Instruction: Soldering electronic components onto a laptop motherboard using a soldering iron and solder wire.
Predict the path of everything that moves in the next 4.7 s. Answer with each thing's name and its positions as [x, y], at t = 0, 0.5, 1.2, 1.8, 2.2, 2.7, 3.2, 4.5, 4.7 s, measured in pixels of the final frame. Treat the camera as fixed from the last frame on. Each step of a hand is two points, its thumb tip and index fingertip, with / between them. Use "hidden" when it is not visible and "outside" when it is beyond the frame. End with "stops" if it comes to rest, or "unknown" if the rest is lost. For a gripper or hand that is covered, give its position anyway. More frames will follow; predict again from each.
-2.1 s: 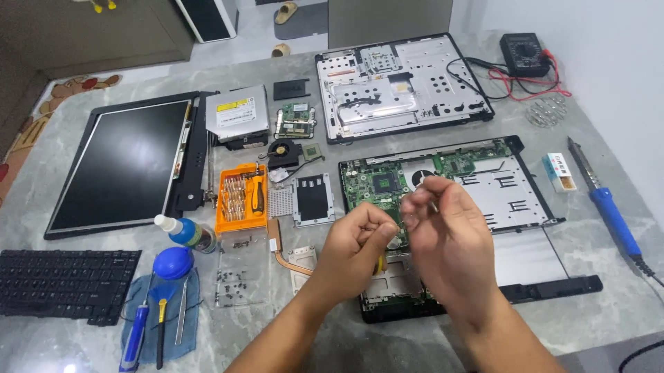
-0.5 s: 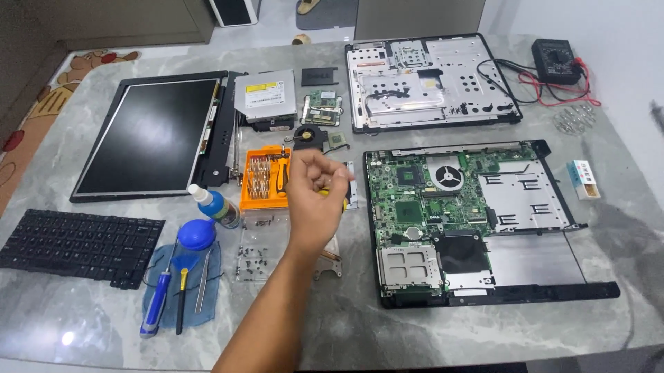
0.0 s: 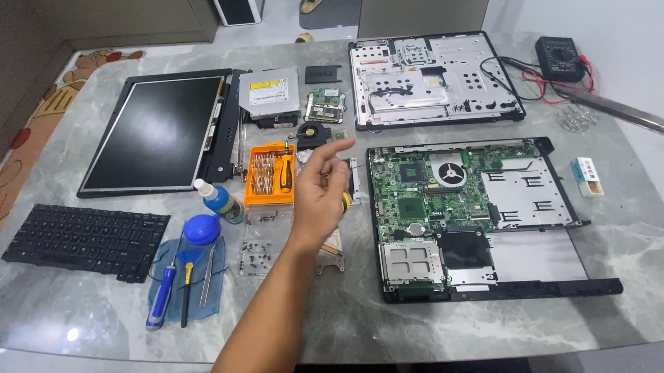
blue-handled soldering iron: hidden hidden [549, 134] [554, 244] [555, 257] [559, 291] [602, 252] [498, 117] [513, 137]
yellow spool of solder wire: [344, 202] [342, 191] [358, 194] hidden hidden hidden [364, 197] [345, 179] [347, 183]
laptop base with green motherboard: [477, 218] [477, 218] [477, 218] [474, 218] [475, 224] [472, 249] [470, 243] stops
left hand: [340, 166]/[351, 143] [373, 180]/[369, 183] [384, 182]/[365, 191] [397, 197]/[397, 187] [383, 201]/[386, 187] [391, 193]/[397, 186] [387, 187]/[385, 187] [367, 167]/[366, 163] [375, 171]/[370, 166]

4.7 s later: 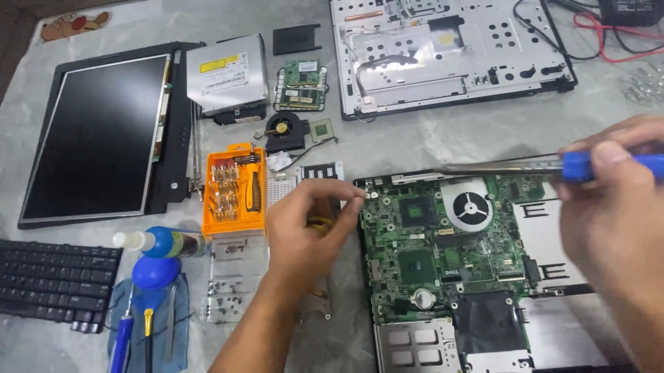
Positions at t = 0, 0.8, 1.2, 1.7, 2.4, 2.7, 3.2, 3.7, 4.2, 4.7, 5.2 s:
blue-handled soldering iron: [579, 166] [583, 185] [573, 191] [570, 196] [565, 196] [565, 196] [564, 196] [586, 192] [592, 199] [589, 202] [586, 204]
yellow spool of solder wire: [320, 224] [379, 243] hidden hidden hidden hidden hidden hidden hidden hidden hidden
left hand: [358, 202]/[351, 197] [411, 229]/[401, 230] [428, 229]/[415, 243] [424, 218]/[415, 232] [424, 214]/[421, 222] [425, 212]/[422, 221] [429, 213]/[426, 222] [428, 214]/[431, 213] [420, 203]/[420, 219] [430, 219]/[432, 226] [432, 221]/[427, 234]
right hand: [600, 150]/[614, 144] [595, 159]/[636, 153] [581, 164]/[621, 159] [575, 172]/[607, 162] [573, 171]/[605, 164] [569, 171]/[605, 164] [569, 172]/[605, 165] [567, 173]/[598, 166] [568, 178]/[603, 173] [569, 184]/[598, 179] [561, 187]/[597, 184]

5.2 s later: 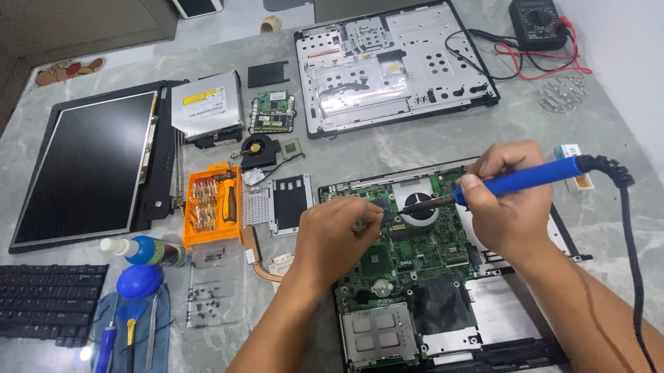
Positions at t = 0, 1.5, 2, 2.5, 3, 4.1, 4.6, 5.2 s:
right hand: [468, 177]/[492, 172] [469, 178]/[494, 178] [473, 176]/[493, 179] [496, 163]/[494, 177] [496, 164]/[497, 173] [490, 166]/[492, 177] stops

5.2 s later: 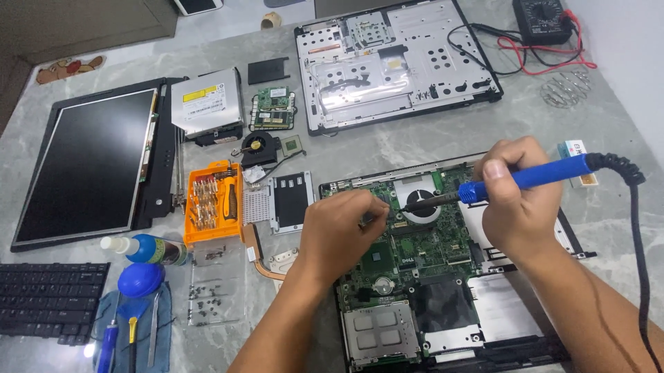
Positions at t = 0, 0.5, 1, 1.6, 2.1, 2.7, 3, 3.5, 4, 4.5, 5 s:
blue-handled soldering iron: [483, 190] [484, 190] [484, 191] [484, 190] [484, 191] [484, 191] [485, 191] [484, 192] [487, 191] [536, 167] [581, 215]
yellow spool of solder wire: hidden hidden hidden hidden hidden hidden hidden hidden hidden [312, 228] [327, 221]
left hand: [384, 210]/[379, 219] [382, 211]/[379, 220] [381, 209]/[380, 220] [379, 208]/[380, 220] [380, 209]/[379, 220] [379, 209]/[379, 220] [380, 209]/[379, 220] [381, 209]/[381, 218] [375, 207]/[373, 216] [317, 181]/[307, 178] [328, 174]/[331, 167]
right hand: [492, 163]/[496, 173] [492, 164]/[496, 174] [491, 163]/[495, 176] [490, 163]/[494, 176] [492, 163]/[495, 176] [492, 163]/[496, 174] [494, 163]/[497, 174] [492, 165]/[496, 176] [500, 163]/[503, 173] [572, 140]/[570, 156] [629, 220]/[608, 208]

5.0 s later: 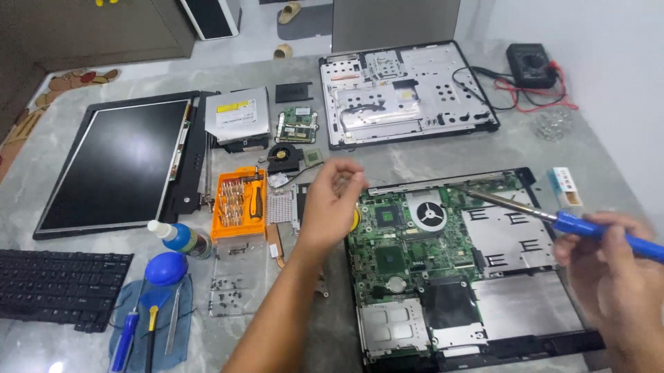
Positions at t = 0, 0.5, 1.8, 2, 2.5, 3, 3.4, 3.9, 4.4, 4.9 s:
blue-handled soldering iron: [571, 224] [509, 198] [499, 203] [499, 202] [499, 202] [499, 202] [499, 203] [500, 202] [535, 191] outside
yellow spool of solder wire: [354, 219] [333, 223] [334, 223] [334, 223] [334, 223] [334, 224] [335, 224] [335, 224] [334, 223] [346, 234]
left hand: [358, 177]/[360, 171] [335, 181]/[337, 175] [334, 180]/[336, 174] [334, 180]/[336, 174] [335, 181]/[337, 174] [336, 181]/[338, 175] [335, 182]/[338, 175] [335, 182]/[339, 176] [336, 182]/[339, 176] [350, 188]/[352, 183]
right hand: [609, 228]/[592, 219] [523, 183]/[542, 186] [511, 186]/[530, 195] [510, 186]/[529, 194] [511, 186]/[530, 194] [512, 186]/[532, 194] [511, 186]/[531, 194] [511, 186]/[531, 194] [554, 177]/[573, 191] outside

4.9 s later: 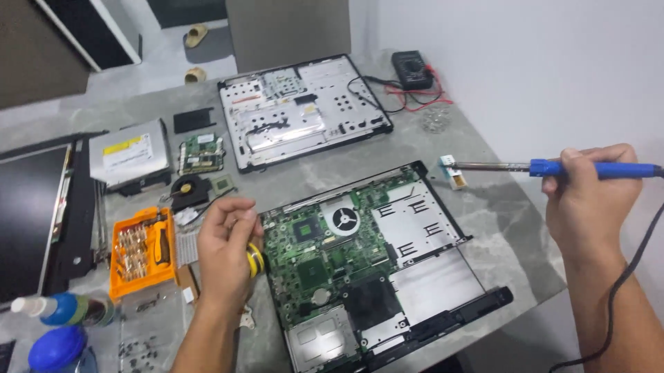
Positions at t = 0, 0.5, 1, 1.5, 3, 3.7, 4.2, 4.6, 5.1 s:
blue-handled soldering iron: [548, 168] [539, 174] [524, 172] [519, 171] [442, 189] [398, 192] stops
yellow spool of solder wire: [254, 260] [270, 266] [265, 265] [264, 265] [270, 268] stops
left hand: [251, 212]/[251, 207] [277, 222]/[282, 213] [270, 221]/[274, 212] [270, 220]/[274, 211] [281, 227]/[289, 216] stops
right hand: [565, 152]/[584, 162] [550, 156]/[566, 168] [531, 157]/[546, 171] [526, 155]/[542, 172] [451, 165]/[470, 173] [405, 171]/[421, 178] stops

